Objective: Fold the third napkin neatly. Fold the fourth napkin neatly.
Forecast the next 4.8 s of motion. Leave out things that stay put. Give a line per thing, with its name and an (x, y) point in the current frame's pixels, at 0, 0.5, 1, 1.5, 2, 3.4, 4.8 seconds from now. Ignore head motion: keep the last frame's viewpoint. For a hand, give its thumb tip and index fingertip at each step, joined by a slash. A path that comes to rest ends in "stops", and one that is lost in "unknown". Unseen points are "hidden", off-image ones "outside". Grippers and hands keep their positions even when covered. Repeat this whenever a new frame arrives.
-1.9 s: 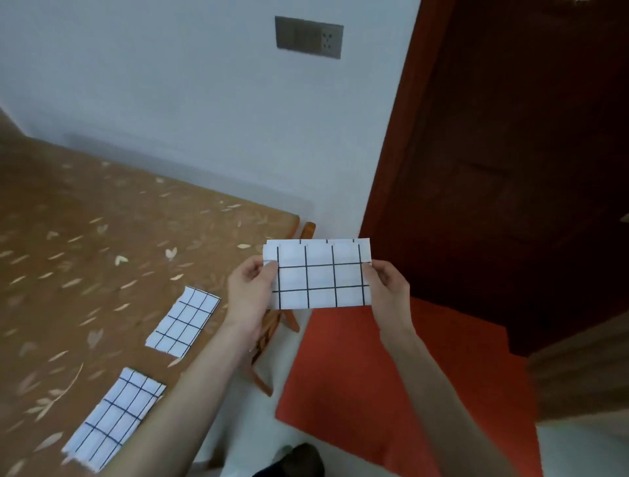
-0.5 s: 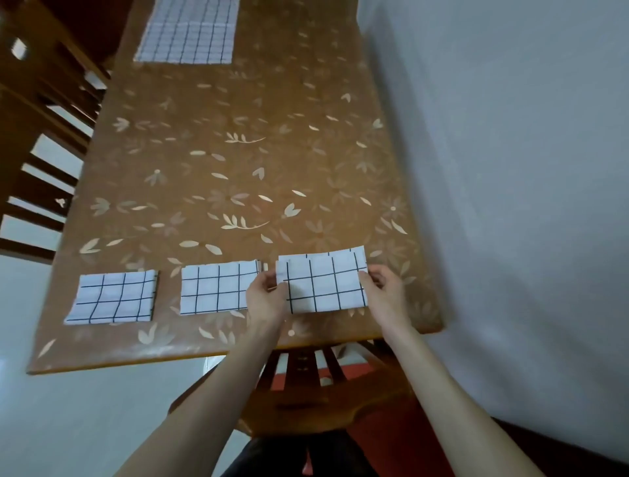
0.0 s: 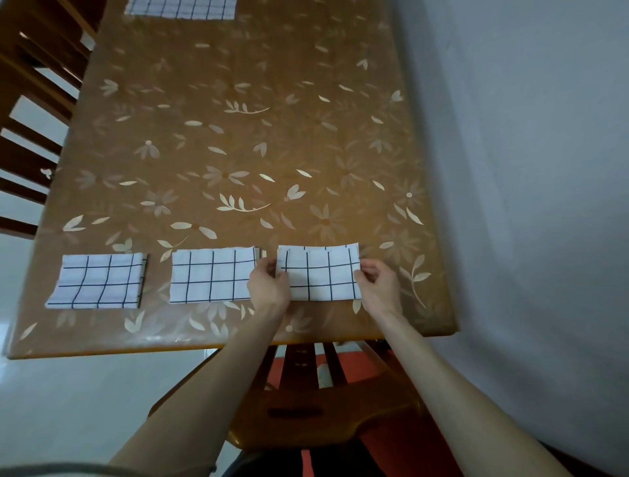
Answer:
left hand: (280, 271)/(280, 264) (283, 270)/(275, 257) (162, 278)/(152, 253) outside outside outside outside
right hand: (359, 271)/(359, 263) (363, 264)/(364, 252) (246, 267)/(263, 225) outside outside outside outside

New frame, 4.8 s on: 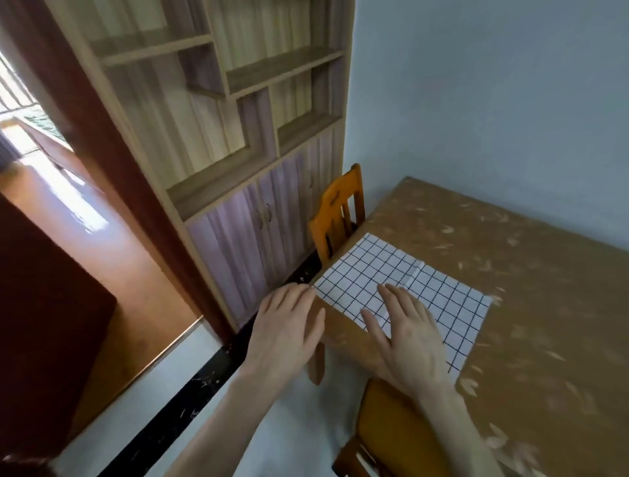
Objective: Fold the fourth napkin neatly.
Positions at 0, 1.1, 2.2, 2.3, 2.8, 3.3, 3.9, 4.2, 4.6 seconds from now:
white checked napkin: (405, 293) (405, 293) (392, 293) (394, 289) (398, 281) (395, 268) (419, 224) (412, 258) (403, 278)
left hand: (318, 310)/(312, 294) (380, 305)/(377, 287) (369, 288)/(379, 277) (371, 284)/(381, 273) (372, 272)/(379, 262) (367, 249)/(374, 247) (372, 221)/(383, 215) (354, 274)/(372, 261) (355, 298)/(367, 287)
right hand: (366, 312)/(381, 289) (402, 287)/(409, 282) (403, 304)/(414, 294) (405, 298)/(416, 290) (421, 300)/(424, 292) (434, 284)/(435, 281) (461, 261)/(459, 253) (436, 307)/(439, 302) (425, 337)/(432, 325)

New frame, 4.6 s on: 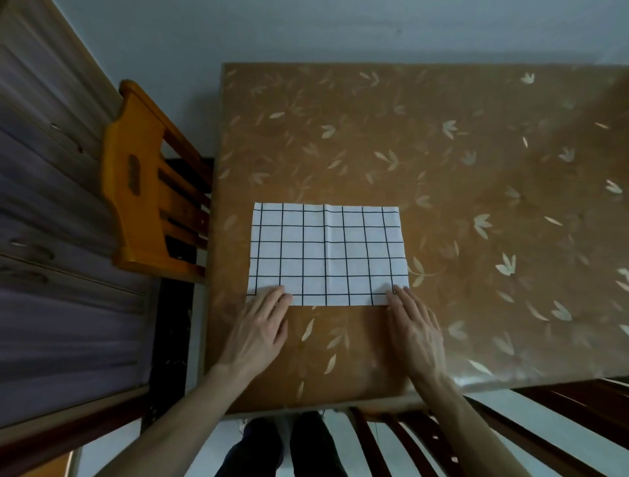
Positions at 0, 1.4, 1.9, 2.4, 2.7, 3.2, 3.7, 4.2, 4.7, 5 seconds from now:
white checked napkin: (328, 254) (327, 257) (327, 257) (327, 257) (327, 257) (327, 257) (325, 259) (327, 261) (329, 266) (327, 274)

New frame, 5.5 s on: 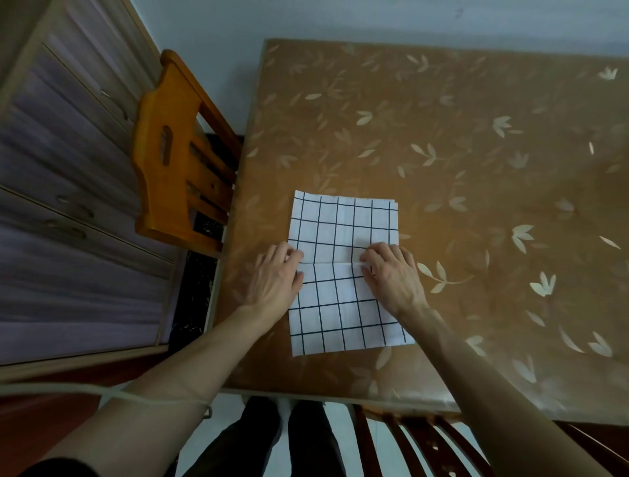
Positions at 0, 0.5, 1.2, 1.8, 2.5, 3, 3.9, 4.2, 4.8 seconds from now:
white checked napkin: (346, 269) (349, 268) (351, 267) (349, 196) (346, 256) stops
left hand: (299, 274)/(297, 260) (298, 267)/(289, 253) (297, 248)/(303, 225) (295, 212)/(294, 200) (313, 297)/(314, 269) (315, 313)/(309, 276) (320, 319)/(319, 283) stops
right hand: (367, 270)/(366, 259) (372, 264)/(371, 259) (377, 254)/(374, 248) (394, 209)/(389, 199) (346, 301)/(346, 275) (324, 313)/(329, 275) (363, 305)/(377, 271) (339, 321)/(341, 282) (355, 304)/(360, 271)

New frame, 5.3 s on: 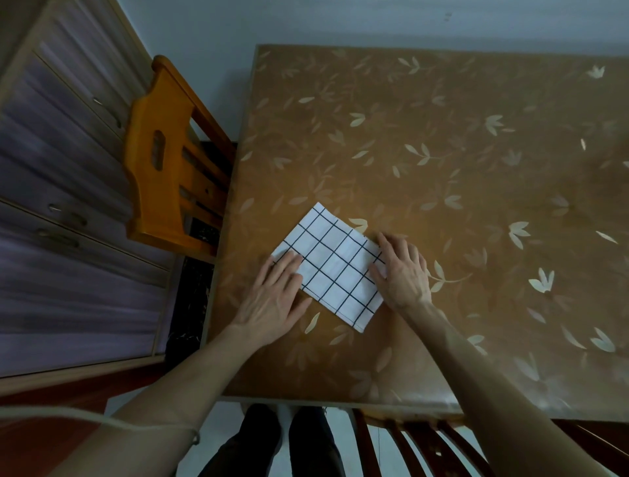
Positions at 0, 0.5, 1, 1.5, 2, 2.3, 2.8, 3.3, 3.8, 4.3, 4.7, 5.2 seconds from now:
white checked napkin: (332, 266) (332, 277) (327, 279) (327, 279) (326, 281) (326, 280) (333, 261) (334, 231) (333, 284) stops
left hand: (308, 295)/(296, 280) (302, 294)/(299, 281) (267, 300)/(288, 268) (290, 270)/(279, 260) (291, 278)/(286, 263) (300, 273)/(302, 269) (292, 258)/(292, 245) (296, 240)/(299, 228) (301, 323)/(301, 303) (314, 330)/(305, 293) (318, 338)/(305, 292) (311, 310)/(310, 293)
right hand: (371, 264)/(383, 235) (375, 291)/(385, 299) (371, 284)/(372, 302) (369, 284)/(380, 283) (363, 285)/(378, 283) (369, 270)/(374, 275) (368, 257)/(379, 233) (377, 242)/(376, 233) (368, 315)/(367, 306) (303, 348)/(311, 301) (340, 341)/(351, 296) (356, 322)/(360, 294)

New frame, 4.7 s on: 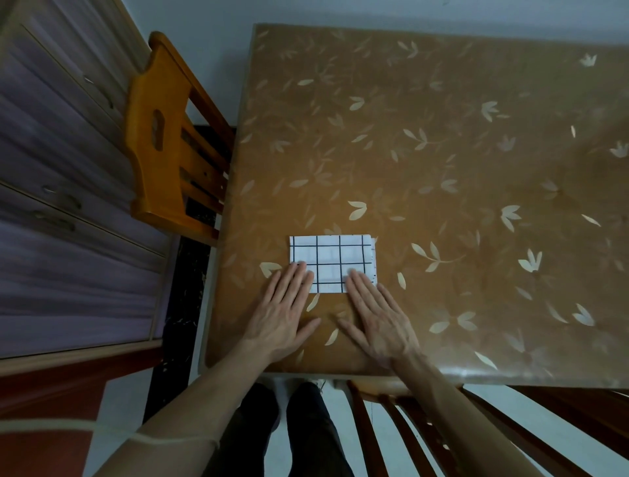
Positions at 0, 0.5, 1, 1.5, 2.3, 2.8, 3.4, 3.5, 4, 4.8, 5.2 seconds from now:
white checked napkin: (332, 263) (332, 263) (331, 263) (336, 260) (342, 254) (479, 324) outside outside outside outside outside
left hand: (320, 314)/(307, 272) (313, 288)/(312, 272) (306, 283)/(283, 258) (306, 257)/(301, 244) (296, 231)/(305, 231) (414, 260)/(424, 269) outside outside outside outside outside
right hand: (341, 317)/(351, 275) (356, 299)/(360, 273) (358, 283)/(360, 260) (358, 283)/(366, 254) (375, 246)/(379, 238) (566, 353)/(551, 334) outside outside unknown

